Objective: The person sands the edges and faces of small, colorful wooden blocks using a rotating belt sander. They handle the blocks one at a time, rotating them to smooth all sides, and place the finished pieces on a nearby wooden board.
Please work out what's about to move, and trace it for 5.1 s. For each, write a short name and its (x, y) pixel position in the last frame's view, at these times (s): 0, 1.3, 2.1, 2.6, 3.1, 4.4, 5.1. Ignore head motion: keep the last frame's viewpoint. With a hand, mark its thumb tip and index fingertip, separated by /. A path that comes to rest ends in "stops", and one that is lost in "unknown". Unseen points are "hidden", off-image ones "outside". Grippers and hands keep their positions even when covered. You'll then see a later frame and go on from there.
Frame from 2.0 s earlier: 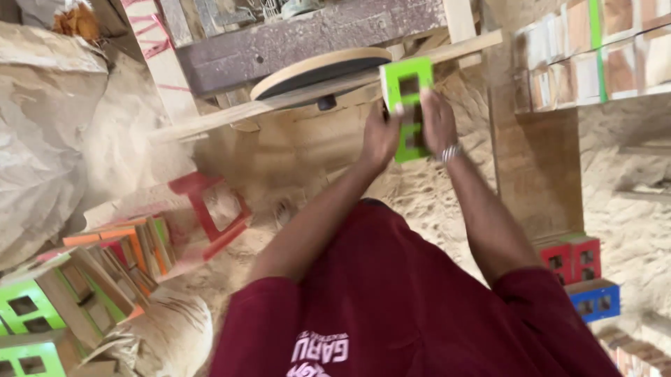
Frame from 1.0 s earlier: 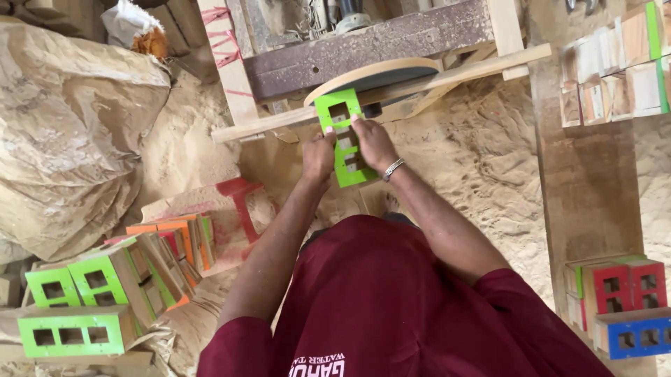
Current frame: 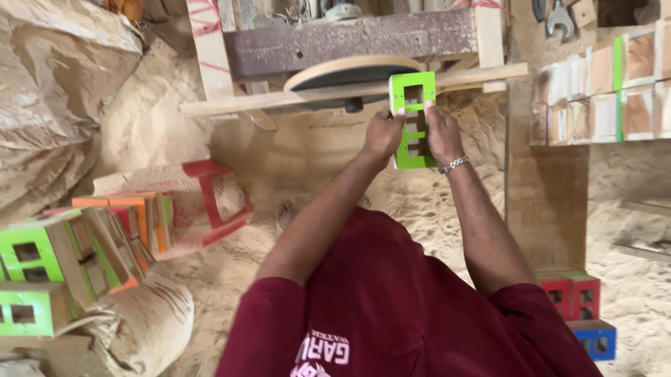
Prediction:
green-faced wooden block with three square holes: (414, 119) (320, 77) (386, 70) (489, 53) (587, 220) hidden hidden
green-faced wooden block with three square holes: (25, 311) (25, 311) hidden hidden hidden outside (58, 242)
left hand: (405, 115)/(397, 117) (298, 85)/(307, 92) (369, 77)/(379, 91) (463, 55)/(465, 54) (404, 181)/(404, 186) outside (125, 281)/(96, 285)
right hand: (425, 105)/(416, 116) (357, 78)/(350, 82) (425, 62)/(415, 67) (516, 61)/(500, 49) (573, 224)/(581, 225) (307, 220)/(306, 199) (181, 302)/(172, 253)

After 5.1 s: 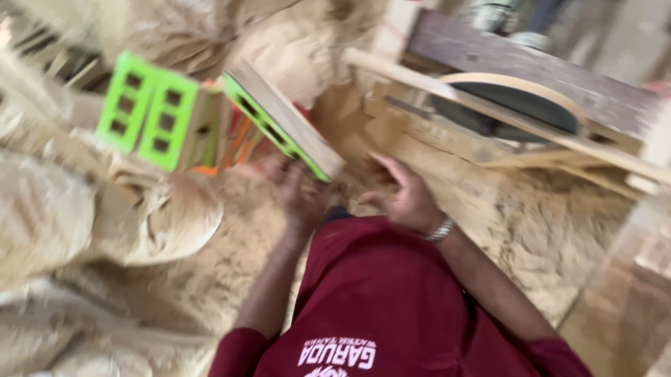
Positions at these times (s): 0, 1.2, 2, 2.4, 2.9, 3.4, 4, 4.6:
green-faced wooden block with three square holes: (281, 121) (382, 66) (460, 83) (500, 83) (508, 122) (444, 104) (400, 71) (477, 83)
left hand: (324, 170)/(311, 160) (361, 68)/(363, 72) (442, 79)/(437, 86) (480, 84)/(467, 95) (474, 117)/(470, 101) (413, 106)/(414, 98) (380, 68)/(383, 70) (456, 81)/(456, 86)
right hand: (366, 202)/(375, 158) (431, 58)/(416, 75) (519, 63)/(496, 84) (559, 65)/(535, 86) (574, 117)/(557, 107) (504, 102)/(492, 94) (451, 54)/(438, 76) (534, 66)/(513, 83)

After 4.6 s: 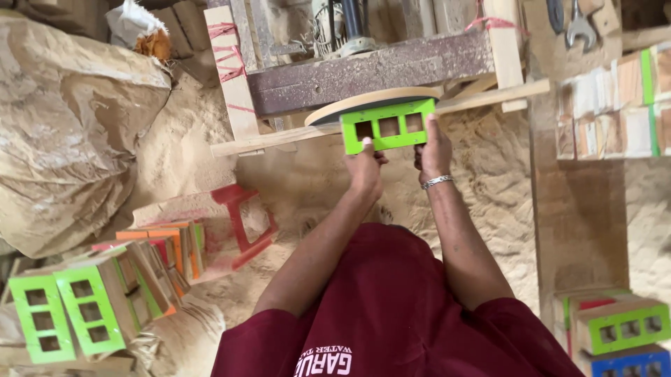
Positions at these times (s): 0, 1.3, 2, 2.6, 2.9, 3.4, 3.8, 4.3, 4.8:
green-faced wooden block with three square holes: (389, 126) (356, 165) (378, 155) (411, 147) (430, 153) (423, 238) (349, 214) (315, 150) (328, 138)
left hand: (367, 139)/(370, 140) (343, 157)/(354, 165) (366, 146)/(371, 153) (399, 143)/(398, 148) (420, 150)/(416, 153) (410, 257)/(406, 226) (327, 220)/(322, 205) (298, 159)/(298, 152) (314, 150)/(307, 142)
right hand: (433, 115)/(420, 133) (370, 150)/(361, 167) (392, 140)/(384, 159) (427, 136)/(417, 143) (448, 143)/(434, 149) (442, 250)/(440, 217) (376, 218)/(386, 190) (359, 139)/(351, 159) (373, 127)/(364, 146)

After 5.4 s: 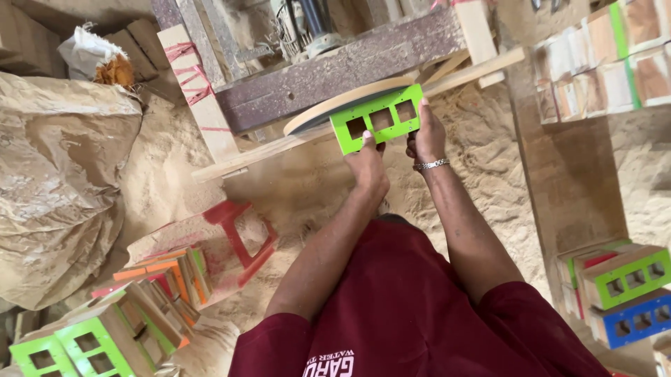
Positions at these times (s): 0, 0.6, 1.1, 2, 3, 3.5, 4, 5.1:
green-faced wooden block with three square holes: (379, 118) (420, 170) (337, 166) (375, 118) (369, 201) (338, 167) (369, 154) (427, 208)
left hand: (367, 131)/(359, 126) (393, 188)/(383, 166) (318, 184)/(323, 174) (364, 134)/(357, 127) (355, 197)/(358, 187) (322, 162)/(332, 165) (355, 147)/(363, 153) (413, 228)/(405, 198)
right hand: (426, 99)/(411, 118) (482, 167)/(450, 156) (383, 154)/(373, 162) (417, 103)/(416, 129) (377, 188)/(368, 181) (343, 147)/(347, 165) (376, 134)/(380, 155) (440, 220)/(433, 196)

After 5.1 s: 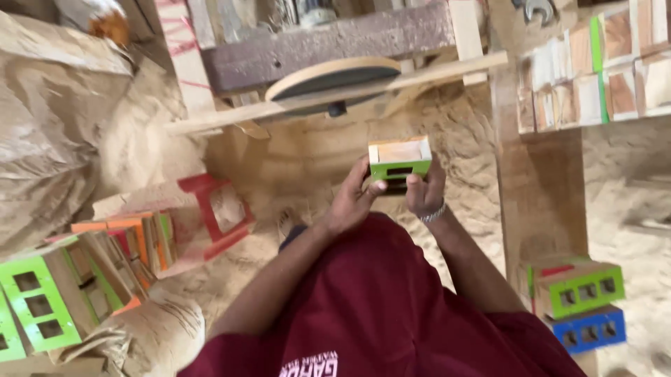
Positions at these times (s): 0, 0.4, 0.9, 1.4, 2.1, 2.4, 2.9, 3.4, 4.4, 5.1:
green-faced wooden block with three square holes: (399, 163) (341, 156) (330, 139) (313, 89) (332, 71) (365, 58) (401, 34) (525, 135) (643, 275) hidden
left hand: (383, 184)/(380, 154) (343, 174)/(334, 166) (304, 155)/(312, 153) (293, 95)/(301, 96) (315, 83)/(325, 93) (353, 73)/(365, 89) (390, 47)/(400, 50) (454, 140)/(466, 138) (372, 171)/(374, 178) (84, 252)/(40, 250)
right hand: (410, 175)/(407, 153) (350, 170)/(368, 147) (375, 152)/(370, 149) (352, 78)/(338, 84) (369, 68)/(359, 76) (406, 56)/(392, 66) (445, 32)/(427, 38) (545, 170)/(529, 146) (600, 262)/(617, 254) (331, 195)/(331, 171)

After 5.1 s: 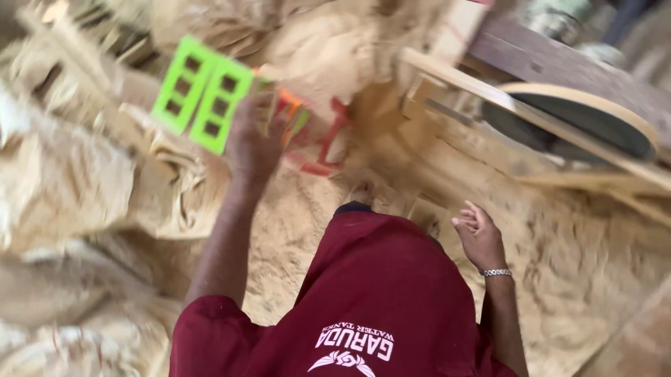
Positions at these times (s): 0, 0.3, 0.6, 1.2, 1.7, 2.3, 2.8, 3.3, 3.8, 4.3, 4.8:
green-faced wooden block with three square holes: (221, 106) (202, 113) (236, 115) (476, 208) (489, 132) (479, 123) (533, 155) (588, 172) (567, 213) (496, 146) (507, 133)
left hand: (283, 121)/(267, 98) (230, 136)/(203, 119) (245, 122)/(239, 135) (436, 216)/(437, 221) (465, 132)/(463, 133) (462, 126)/(458, 122) (518, 158)/(512, 159) (570, 175)/(552, 173) (519, 214)/(526, 206) (469, 147)/(474, 150) (486, 137)/(485, 135)
right hand: (455, 220)/(467, 201) (413, 203)/(421, 183) (412, 215)/(420, 192) (490, 242)/(497, 231) (530, 158)/(504, 160) (529, 141)/(497, 149) (591, 176)/(564, 175) (653, 194)/(610, 199) (631, 267)/(599, 229) (546, 167)/(524, 174) (561, 148)/(533, 164)

